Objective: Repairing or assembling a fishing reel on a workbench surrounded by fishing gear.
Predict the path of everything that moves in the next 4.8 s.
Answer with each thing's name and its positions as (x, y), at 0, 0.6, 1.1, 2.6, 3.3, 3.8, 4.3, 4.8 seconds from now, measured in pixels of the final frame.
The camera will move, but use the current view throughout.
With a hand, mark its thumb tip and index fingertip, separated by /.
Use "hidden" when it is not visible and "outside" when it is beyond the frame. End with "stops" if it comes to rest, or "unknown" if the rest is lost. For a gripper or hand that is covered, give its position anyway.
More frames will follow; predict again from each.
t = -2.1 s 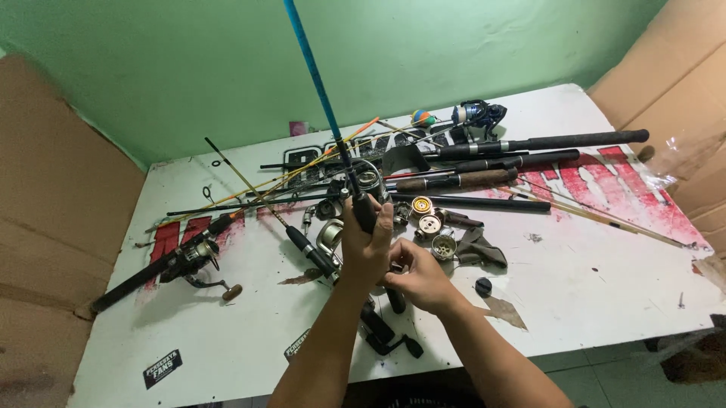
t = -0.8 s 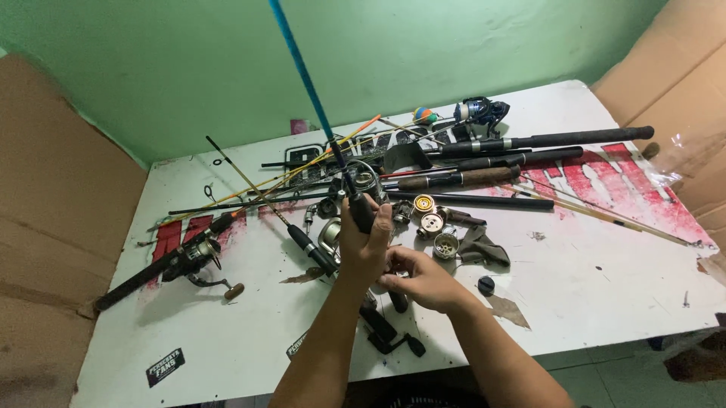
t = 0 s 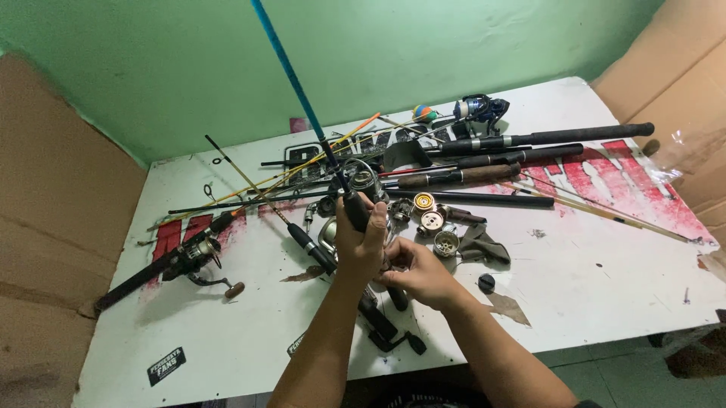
blue fishing rod with black grip: (348, 193) (344, 193) (323, 202) (286, 245) (309, 222) (317, 219) (364, 187) (385, 171)
silver spinning reel with dark spool: (366, 193) (366, 193) (361, 200) (376, 221) (398, 249) (395, 250) (425, 244) (438, 239)
left hand: (377, 207)/(372, 208) (374, 207)/(371, 208) (362, 213)/(355, 212) (344, 262)/(339, 258) (337, 264)/(338, 235) (338, 260)/(341, 237) (367, 262)/(373, 263) (373, 262)/(378, 252)
right hand: (373, 278)/(378, 261) (372, 282)/(377, 264) (369, 281)/(361, 260) (412, 270)/(429, 217) (395, 277)/(401, 220) (374, 280)/(398, 223) (393, 260)/(422, 230) (408, 246)/(443, 223)

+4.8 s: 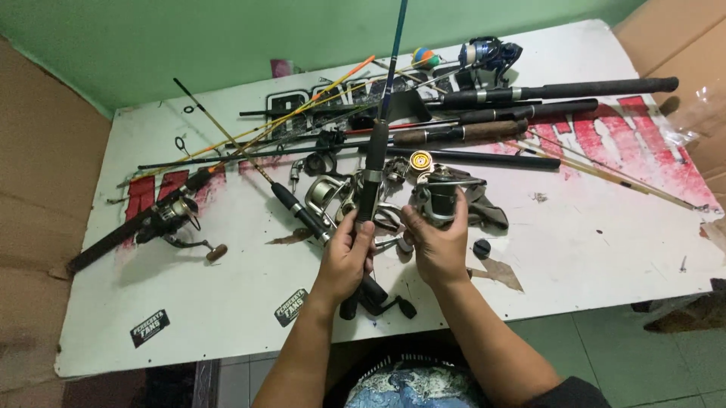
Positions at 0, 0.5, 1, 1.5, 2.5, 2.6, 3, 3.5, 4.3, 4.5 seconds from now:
blue fishing rod with black grip: (380, 125) (391, 120) (392, 115) (397, 113) (405, 117) (405, 114) (407, 113) (409, 113) stops
silver spinning reel with dark spool: (437, 202) (445, 203) (447, 204) (450, 202) (457, 199) (456, 200) (456, 199) stops
left hand: (366, 225)/(371, 214) (368, 222)/(378, 217) (366, 219)/(369, 215) (367, 216)/(376, 216) (371, 222)/(381, 227) (378, 225)/(374, 227) (370, 222)/(379, 224) (371, 220)/(380, 220) (385, 223)/(382, 223) (387, 223)/(380, 222)
right hand: (403, 209)/(442, 183) (412, 207)/(456, 181) (412, 204)/(457, 177) (415, 200)/(459, 175) (421, 202)/(463, 179) (420, 204)/(464, 180) (420, 201)/(464, 178) stops

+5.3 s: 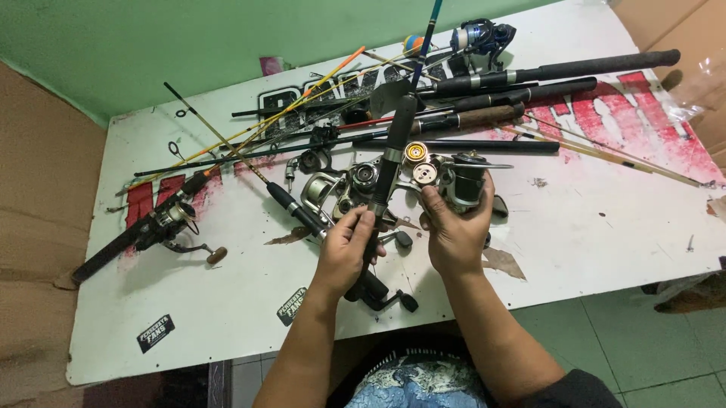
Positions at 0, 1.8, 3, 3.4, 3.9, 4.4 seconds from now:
left hand: (364, 213)/(376, 213) (389, 218)/(380, 217) (380, 209)/(385, 212) (389, 213)/(380, 215) (379, 213)/(385, 211) (376, 214)/(388, 213)

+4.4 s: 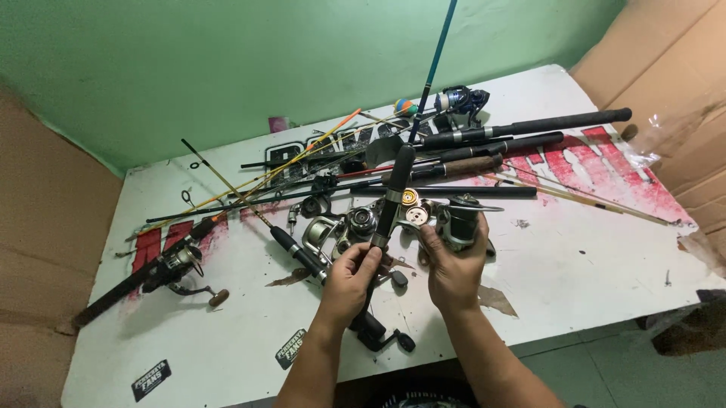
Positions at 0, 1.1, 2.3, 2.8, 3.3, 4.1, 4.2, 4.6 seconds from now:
blue fishing rod with black grip: (407, 147) (397, 139) (403, 150) (404, 150) (402, 153) (396, 156) stops
silver spinning reel with dark spool: (458, 224) (445, 217) (448, 226) stops
left hand: (376, 251)/(387, 251) (368, 235)/(377, 237) (375, 247)/(369, 247) (384, 255)/(368, 244) (362, 248)/(379, 251) (374, 255)/(369, 253) (363, 251)/(376, 258) (378, 257)/(368, 251)
right hand: (424, 228)/(464, 205) (415, 218)/(452, 194) (417, 226)/(457, 207) (417, 226)/(459, 207) (415, 228)/(455, 208) stops

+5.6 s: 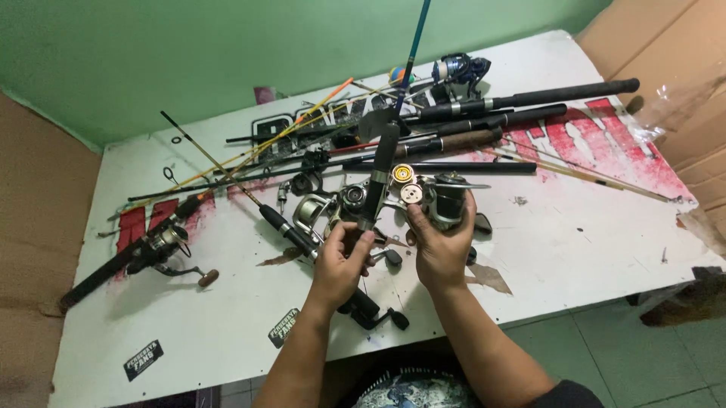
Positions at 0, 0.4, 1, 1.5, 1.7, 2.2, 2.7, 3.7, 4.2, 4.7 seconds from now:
blue fishing rod with black grip: (392, 127) (397, 124) (394, 119) (398, 123) (398, 122) (370, 128) (295, 163) (307, 184) stops
silver spinning reel with dark spool: (445, 204) (449, 201) (446, 200) (449, 202) (448, 201) (431, 206) (441, 207) (364, 189) (339, 202) (348, 211)
left hand: (368, 235)/(366, 233) (371, 234)/(364, 223) (353, 230)/(366, 234) (355, 227)/(367, 229) (376, 234)/(368, 228) (352, 235)/(341, 225) (272, 248)/(262, 243) (338, 224)/(315, 206) (337, 217)/(317, 206) (362, 230)/(325, 208)
right hand: (410, 205)/(454, 180) (412, 204)/(455, 181) (413, 201)/(456, 179) (416, 202)/(459, 179) (415, 203)/(457, 180) (403, 218)/(431, 183) (412, 216)/(444, 181) (362, 201)/(376, 153) (387, 207)/(372, 167) (374, 213)/(364, 191)

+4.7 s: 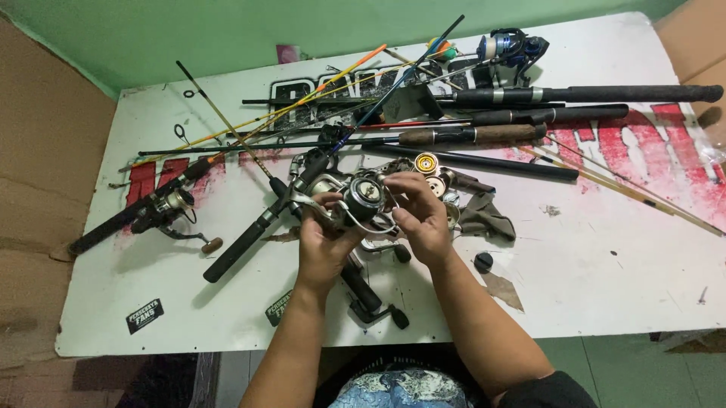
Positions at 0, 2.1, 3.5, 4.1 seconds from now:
silver spinning reel with dark spool: (360, 204) (377, 173) (368, 212) (355, 227)
left hand: (372, 227)/(336, 196) (372, 191)/(369, 166) (364, 244)/(345, 204) (326, 241)/(318, 201)
right hand: (388, 212)/(381, 184) (385, 201)/(407, 167) (395, 224)/(409, 189) (384, 229)/(379, 213)

